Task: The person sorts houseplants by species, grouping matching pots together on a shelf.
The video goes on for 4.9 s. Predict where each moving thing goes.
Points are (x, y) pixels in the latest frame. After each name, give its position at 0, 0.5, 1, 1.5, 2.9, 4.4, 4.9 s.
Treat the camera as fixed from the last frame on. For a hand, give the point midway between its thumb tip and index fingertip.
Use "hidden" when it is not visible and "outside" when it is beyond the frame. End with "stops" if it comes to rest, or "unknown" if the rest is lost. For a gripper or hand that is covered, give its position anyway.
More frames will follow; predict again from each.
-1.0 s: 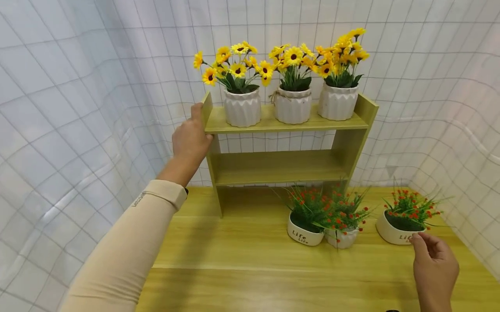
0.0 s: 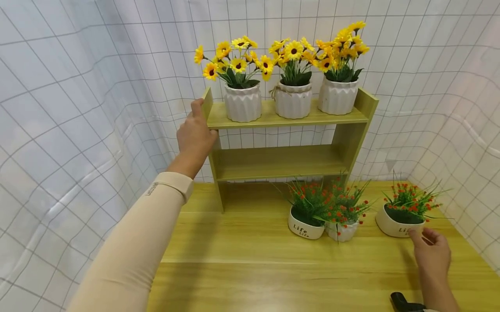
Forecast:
oval white "Life" pot with red-flowered grass: (402, 216) (402, 216) (402, 216) (403, 216) (407, 207) (342, 166) (330, 158)
right hand: (408, 226) (410, 226) (408, 221) (403, 219) (403, 209) (342, 167) (326, 160)

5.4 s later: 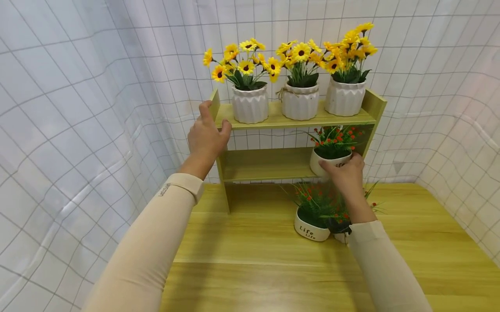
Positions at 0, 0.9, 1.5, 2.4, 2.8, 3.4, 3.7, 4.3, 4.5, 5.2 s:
ribbed white pot with red-flowered grass: (343, 225) (343, 225) (343, 225) (343, 225) (343, 225) (343, 225) (354, 219) (353, 219) (353, 219) (361, 217)
right hand: (329, 155) (326, 149) (332, 150) (381, 199) (393, 213) (360, 225) (351, 223) (349, 222) (349, 221) (355, 221)

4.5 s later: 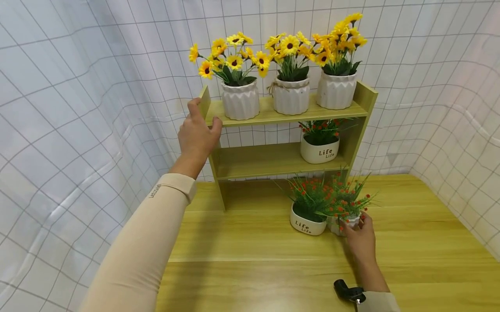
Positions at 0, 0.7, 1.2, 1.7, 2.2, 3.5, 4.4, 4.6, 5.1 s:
ribbed white pot with red-flowered grass: (345, 214) (352, 212) (363, 202) (364, 178) (331, 165) (284, 154) (279, 147) stops
right hand: (344, 215) (350, 214) (360, 206) (359, 185) (329, 171) (280, 156) (273, 146) (273, 146) (285, 153)

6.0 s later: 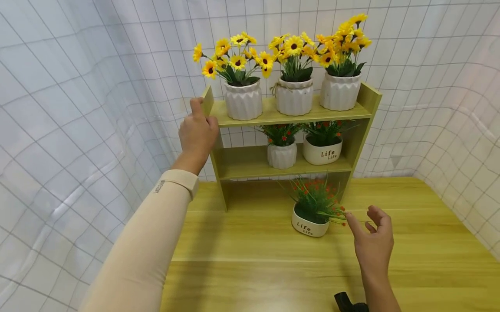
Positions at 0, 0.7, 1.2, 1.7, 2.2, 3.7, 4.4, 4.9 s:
oval white "Life" pot with red-flowered grass: (312, 215) (312, 215) (312, 215) (310, 208) (310, 203) (306, 197) (264, 175) (249, 160)
right hand: (350, 209) (347, 230) (313, 229) (308, 217) (305, 207) (302, 201) (264, 178) (249, 165)

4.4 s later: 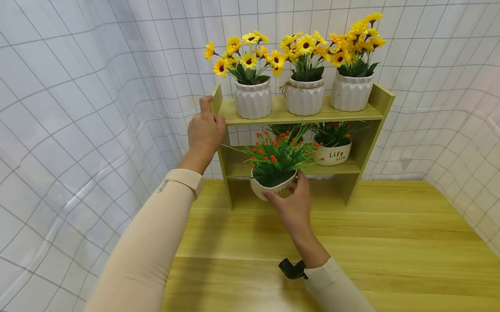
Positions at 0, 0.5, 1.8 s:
oval white "Life" pot with red-flowered grass: (274, 175) (259, 160) (252, 153)
right hand: (271, 177) (257, 164) (253, 158)

